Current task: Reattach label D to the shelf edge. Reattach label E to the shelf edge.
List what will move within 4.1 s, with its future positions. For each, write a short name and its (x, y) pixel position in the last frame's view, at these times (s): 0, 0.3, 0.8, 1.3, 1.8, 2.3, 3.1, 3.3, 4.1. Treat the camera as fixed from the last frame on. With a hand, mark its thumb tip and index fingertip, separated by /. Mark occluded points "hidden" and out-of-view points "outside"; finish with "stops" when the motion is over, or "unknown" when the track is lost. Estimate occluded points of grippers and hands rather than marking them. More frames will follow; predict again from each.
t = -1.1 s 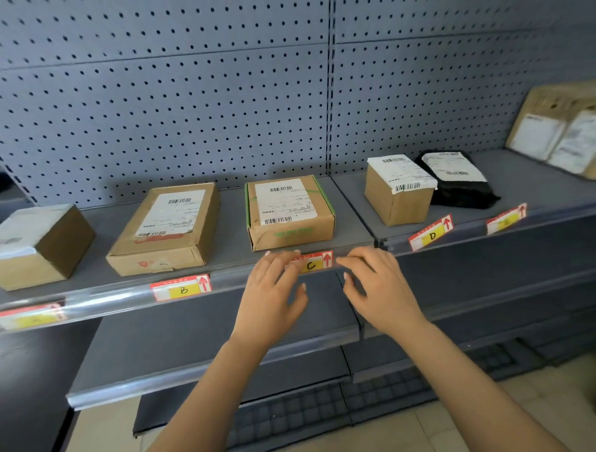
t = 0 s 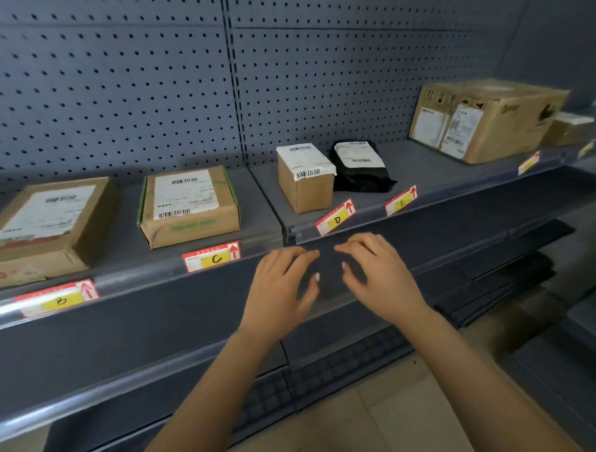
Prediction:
red and yellow label D: (335, 218) (336, 218) (336, 226) (322, 231) (326, 228) (317, 231) stops
red and yellow label E: (401, 200) (401, 200) (401, 200) (401, 200) (401, 200) (394, 204) (394, 207) (391, 205) (386, 210)
left hand: (315, 274)/(313, 253) (331, 229)/(328, 211) (332, 225)/(330, 215) (315, 227)/(317, 218) (343, 226)/(333, 212) (388, 200)/(385, 185) (394, 205)/(392, 199) (392, 199)/(391, 196) (381, 226)/(388, 202)
right hand: (346, 266)/(338, 247) (355, 221)/(344, 201) (351, 215)/(352, 214) (342, 217)/(339, 215) (356, 217)/(350, 207) (408, 194)/(404, 182) (414, 191)/(412, 194) (408, 193)/(410, 193) (411, 209)/(401, 197)

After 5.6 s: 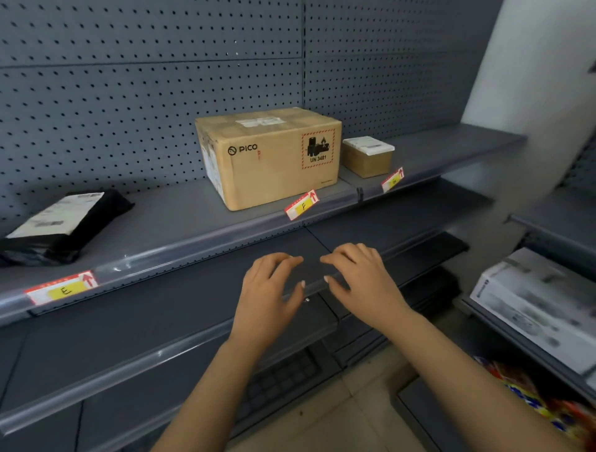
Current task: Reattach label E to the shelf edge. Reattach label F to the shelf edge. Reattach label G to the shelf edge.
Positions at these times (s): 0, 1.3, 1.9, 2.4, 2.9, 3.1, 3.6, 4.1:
red and yellow label F: (302, 205) (306, 208) (300, 214) (299, 215) stops
red and yellow label G: (393, 180) (393, 180) (393, 180) (393, 180) (390, 182) (388, 185) (383, 190) (377, 194)
left hand: (301, 283)/(299, 259) (297, 208)/(297, 201) (292, 216)/(293, 209) (329, 190)/(323, 181) (384, 177)/(383, 166) (388, 178)/(385, 171) (387, 182)/(385, 177) (380, 188)/(379, 180)
right hand: (328, 278)/(323, 260) (312, 198)/(311, 196) (309, 204)/(307, 203) (344, 180)/(341, 175) (400, 174)/(398, 167) (400, 175)/(395, 165) (399, 176)/(398, 173) (395, 185)/(392, 176)

